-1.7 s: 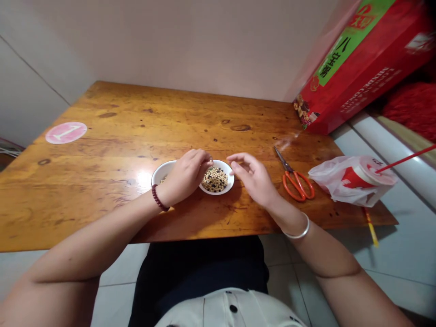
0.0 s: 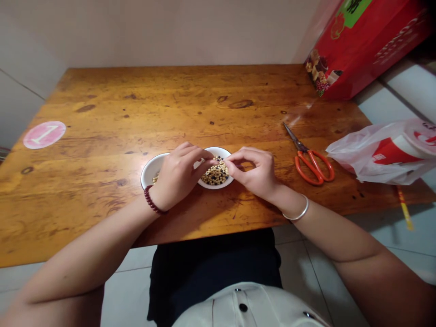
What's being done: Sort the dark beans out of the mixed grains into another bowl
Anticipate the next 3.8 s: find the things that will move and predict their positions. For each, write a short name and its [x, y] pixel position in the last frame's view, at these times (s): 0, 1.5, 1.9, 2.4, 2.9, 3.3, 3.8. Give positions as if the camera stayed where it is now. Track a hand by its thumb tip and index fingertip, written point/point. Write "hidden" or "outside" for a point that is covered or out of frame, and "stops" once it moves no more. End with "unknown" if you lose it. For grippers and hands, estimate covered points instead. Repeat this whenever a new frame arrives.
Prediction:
left hand: [216, 162]/[210, 162] [212, 161]/[212, 161] [209, 161]/[210, 161] [216, 159]/[205, 147] [215, 159]/[204, 147] [217, 161]/[207, 147] [215, 166]/[217, 160]
right hand: [226, 162]/[225, 166] [218, 164]/[217, 163] [217, 167]/[214, 162] [223, 161]/[220, 160] [224, 162]/[223, 163] [227, 162]/[225, 166] [228, 165]/[227, 170]

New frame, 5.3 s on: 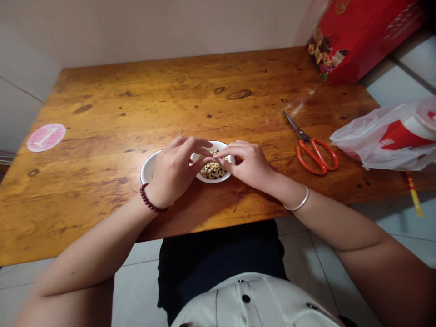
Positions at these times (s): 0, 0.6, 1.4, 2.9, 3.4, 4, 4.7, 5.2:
left hand: [212, 160]/[209, 147] [210, 158]/[208, 152] [170, 170]/[162, 171] [209, 158]/[204, 156] [207, 156]/[203, 156] [198, 152]/[203, 145] [195, 149]/[199, 142] [197, 149]/[200, 143]
right hand: [217, 160]/[214, 158] [213, 162]/[214, 162] [219, 155]/[214, 150] [219, 155]/[217, 159] [218, 154]/[216, 158] [209, 155]/[205, 145] [208, 156]/[209, 153] [208, 153]/[207, 149]

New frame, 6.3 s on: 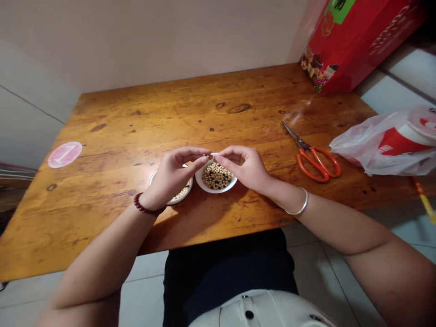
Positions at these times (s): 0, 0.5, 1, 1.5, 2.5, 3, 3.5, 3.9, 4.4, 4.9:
left hand: [210, 161]/[211, 154] [213, 165]/[214, 158] [214, 168]/[217, 164] [209, 164]/[214, 159] [208, 167]/[217, 165] [205, 164]/[214, 159] stops
right hand: [214, 162]/[214, 160] [212, 174]/[224, 154] [213, 174]/[225, 157] [213, 172]/[223, 157] [211, 174]/[219, 160] [210, 173]/[210, 164] [218, 163]/[219, 166] [217, 168]/[219, 170] [216, 168]/[217, 172] [214, 165]/[214, 166]

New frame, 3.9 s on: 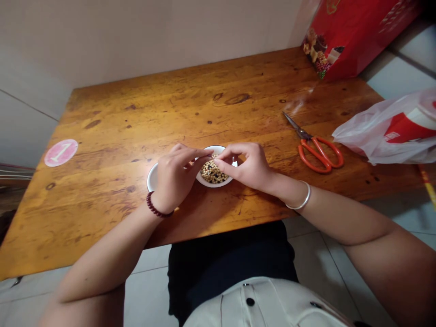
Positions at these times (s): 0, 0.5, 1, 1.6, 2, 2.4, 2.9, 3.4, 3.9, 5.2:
left hand: [209, 158]/[212, 153] [206, 162]/[213, 155] [210, 160]/[212, 153] [208, 161]/[210, 158] [205, 162]/[208, 158] [203, 160]/[206, 158] [178, 183]/[179, 173] [175, 180]/[168, 188] [181, 172]/[185, 174] [214, 163]/[217, 153]
right hand: [214, 162]/[216, 164] [213, 162]/[214, 166] [212, 159]/[212, 160] [211, 161]/[210, 159] [213, 160]/[207, 155] [212, 161]/[208, 157] [215, 152]/[214, 149] [214, 155]/[214, 153] [215, 159]/[215, 158] [221, 157]/[219, 161]

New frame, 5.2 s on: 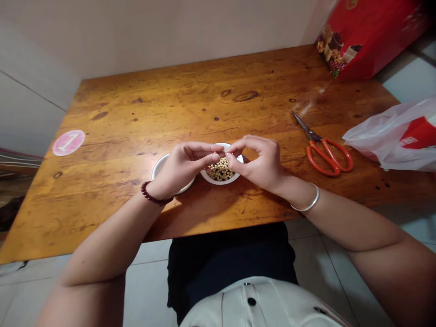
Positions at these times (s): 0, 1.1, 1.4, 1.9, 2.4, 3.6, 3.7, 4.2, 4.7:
left hand: [222, 160]/[224, 149] [217, 157]/[219, 153] [216, 157]/[218, 142] [203, 153]/[208, 155] [212, 154]/[213, 150] [220, 155]/[204, 145] [221, 157]/[204, 145] [216, 152]/[204, 143] [221, 153]/[207, 144]
right hand: [228, 154]/[226, 157] [224, 157]/[221, 158] [218, 157]/[217, 153] [218, 162]/[214, 151] [221, 153]/[220, 154] [225, 153]/[223, 155] [224, 152]/[223, 154] [222, 154]/[220, 153] [218, 157]/[217, 153]

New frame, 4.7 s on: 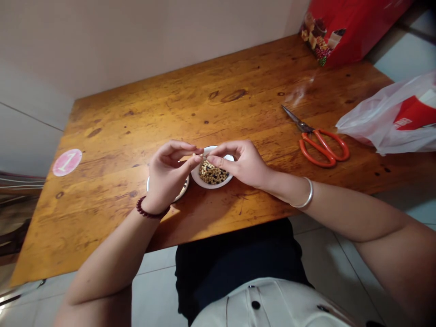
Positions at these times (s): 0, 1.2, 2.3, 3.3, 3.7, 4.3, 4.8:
left hand: [206, 160]/[193, 151] [199, 161]/[198, 154] [205, 166]/[206, 156] [201, 166]/[208, 154] [204, 168]/[209, 155] [200, 165]/[204, 151] [199, 164]/[202, 151]
right hand: [204, 164]/[204, 160] [207, 164]/[202, 159] [214, 166]/[218, 170] [211, 165]/[212, 166] [208, 168]/[207, 159] [208, 163]/[217, 169] [206, 168]/[213, 170]

